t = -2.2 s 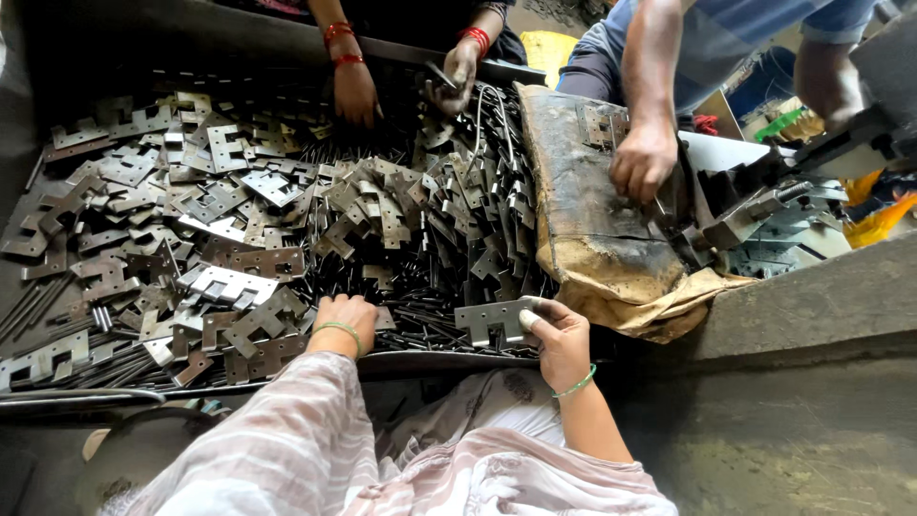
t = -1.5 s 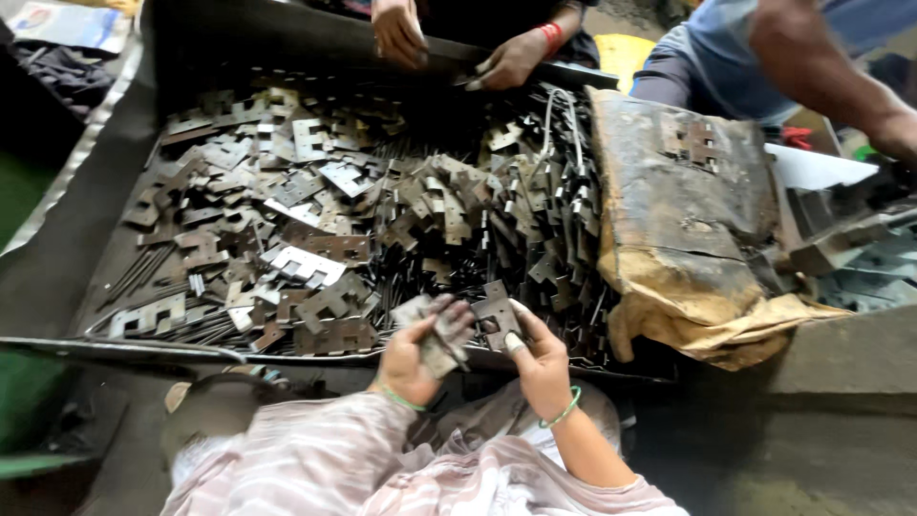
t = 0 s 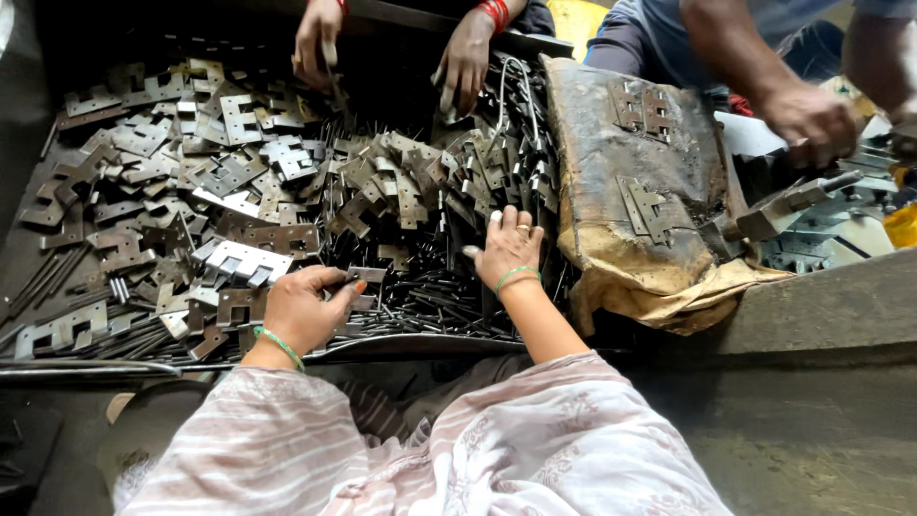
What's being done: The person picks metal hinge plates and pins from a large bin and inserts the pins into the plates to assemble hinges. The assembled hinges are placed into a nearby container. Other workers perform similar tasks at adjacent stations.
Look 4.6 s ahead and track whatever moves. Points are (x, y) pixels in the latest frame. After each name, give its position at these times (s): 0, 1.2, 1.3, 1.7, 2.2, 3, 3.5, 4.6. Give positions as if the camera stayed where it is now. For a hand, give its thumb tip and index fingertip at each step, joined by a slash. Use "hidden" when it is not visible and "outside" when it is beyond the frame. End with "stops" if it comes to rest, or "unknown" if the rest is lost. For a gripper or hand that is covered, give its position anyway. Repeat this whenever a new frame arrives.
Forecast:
notched steel hinge plate: (361, 282) (383, 284) (352, 269) (411, 324) (654, 189) (650, 217) (650, 217) hidden
notched steel hinge plate: hidden (547, 301) (529, 305) (421, 324) (657, 189) (662, 217) (662, 217) hidden
notched steel hinge plate: hidden hidden hidden hidden hidden (349, 298) hidden (377, 327)
notched steel hinge plate: hidden hidden hidden hidden hidden hidden (512, 306) (397, 346)
left hand: (357, 286)/(348, 279) (378, 292)/(378, 289) (366, 271)/(370, 272) (391, 297)/(428, 296) (312, 348)/(320, 318) (343, 263)/(334, 276) (396, 308)/(371, 298) (378, 302)/(392, 293)
right hand: (470, 252)/(499, 219) (547, 287)/(540, 281) (527, 290)/(518, 283) (442, 341)/(437, 293) (651, 220)/(668, 180) (452, 329)/(437, 321) (519, 301)/(518, 273) (415, 355)/(406, 316)

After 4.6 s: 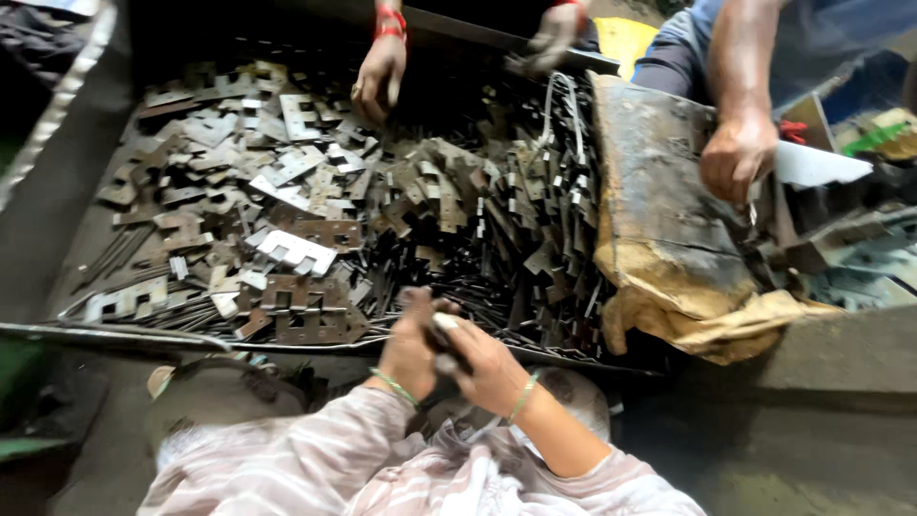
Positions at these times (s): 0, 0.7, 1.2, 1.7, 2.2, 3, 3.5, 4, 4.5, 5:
notched steel hinge plate: (427, 321) (597, 268) (704, 235) (704, 235) (704, 235) hidden hidden hidden hidden hidden
notched steel hinge plate: (444, 341) (614, 277) (721, 237) (721, 237) (721, 237) hidden hidden hidden hidden hidden
notched steel hinge plate: hidden hidden (324, 244) (366, 235) (436, 293) (546, 294) (623, 269) (704, 243) stops
notched steel hinge plate: hidden hidden hidden (458, 272) (541, 314) (550, 301) (631, 273) (716, 242) stops
notched steel hinge plate: hidden hidden hidden hidden hidden hidden hidden hidden (404, 238) (444, 314)
left hand: (429, 299)/(442, 294) (351, 339)/(365, 314) (345, 256)/(341, 238) (369, 264)/(387, 235) (423, 301)/(429, 290) (413, 315)/(394, 286) (328, 304)/(355, 279) (342, 299)/(346, 281) (411, 261)/(418, 249) (429, 312)/(431, 314)
right hand: (458, 355)/(454, 316) (705, 246)/(714, 219) (444, 281)/(447, 256) (466, 283)/(468, 274) (573, 314)/(580, 283) (559, 303)/(548, 270) (685, 235)/(691, 218) (472, 237)/(470, 202) (558, 328)/(550, 296) (575, 339)/(572, 308)

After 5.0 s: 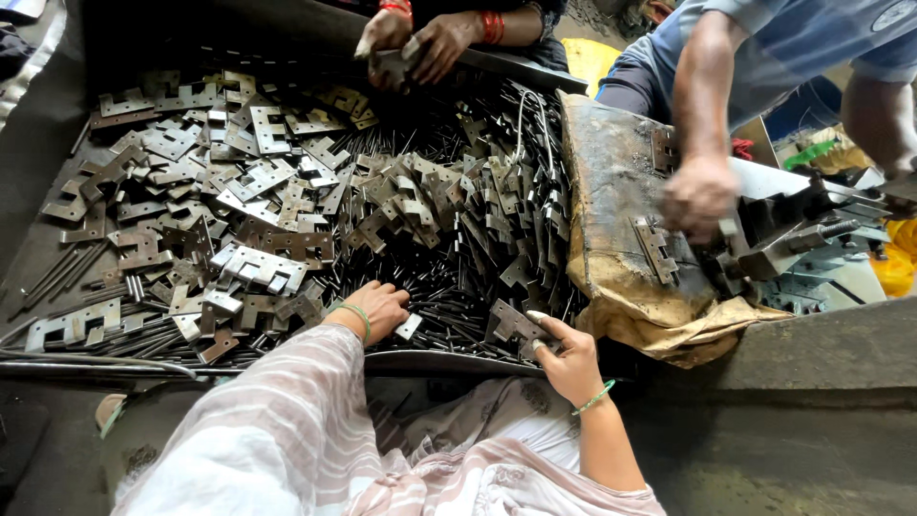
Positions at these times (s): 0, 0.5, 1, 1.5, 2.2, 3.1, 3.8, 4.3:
notched steel hinge plate: (407, 325) (395, 326) (376, 304) (463, 303) (662, 251) hidden hidden hidden
notched steel hinge plate: (516, 327) (524, 323) (505, 322) (472, 299) (678, 254) hidden hidden hidden
notched steel hinge plate: hidden hidden hidden hidden hidden (367, 301) (378, 331) (381, 344)
notched steel hinge plate: hidden hidden hidden hidden hidden hidden (497, 336) (460, 326)
left hand: (390, 322)/(393, 324) (389, 322)/(395, 322) (395, 280)/(401, 267) (461, 334)/(448, 294) (372, 311)/(372, 301) (376, 320)/(376, 318) (376, 305)/(389, 294) (373, 315)/(406, 302)
right hand: (538, 343)/(534, 313) (539, 345)/(537, 314) (512, 342)/(516, 307) (491, 319)/(490, 286) (530, 245)/(546, 230) (464, 242)/(471, 240) (504, 327)/(496, 315) (478, 353)/(452, 353)

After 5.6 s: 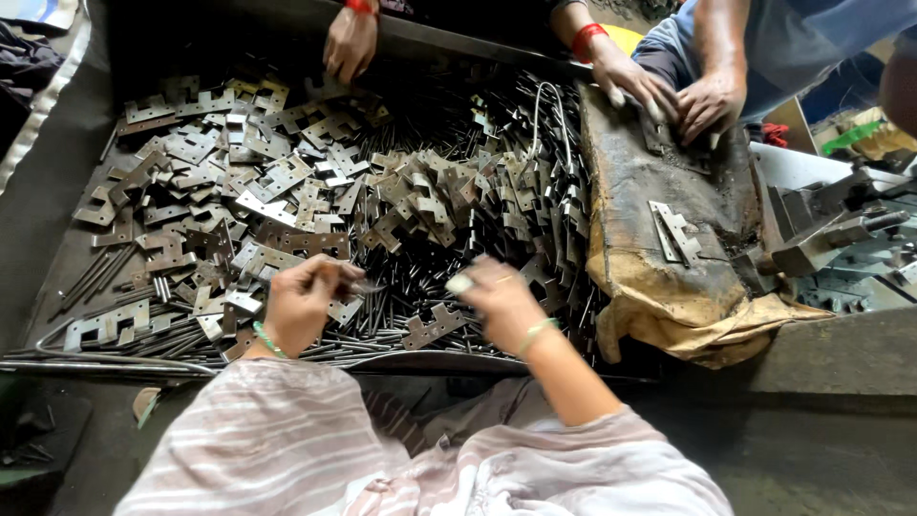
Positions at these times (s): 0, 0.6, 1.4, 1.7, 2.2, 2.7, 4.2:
notched steel hinge plate: (344, 284) (342, 292) (340, 300) (323, 302) (425, 315) (579, 283) hidden
notched steel hinge plate: (433, 327) (450, 309) (502, 310) (472, 300) (448, 337) (587, 289) hidden
notched steel hinge plate: hidden hidden hidden hidden hidden (345, 310) (373, 302)
left hand: (340, 270)/(351, 270) (330, 347)/(333, 332) (337, 301)/(349, 297) (290, 273)/(319, 265) (429, 314)/(439, 310) (332, 314)/(342, 304) (354, 315)/(355, 309)
right hand: (493, 301)/(468, 286) (467, 309)/(452, 300) (523, 322)/(517, 300) (490, 321)/(488, 290) (454, 349)/(450, 311) (599, 294)/(612, 262) (553, 329)/(553, 321)

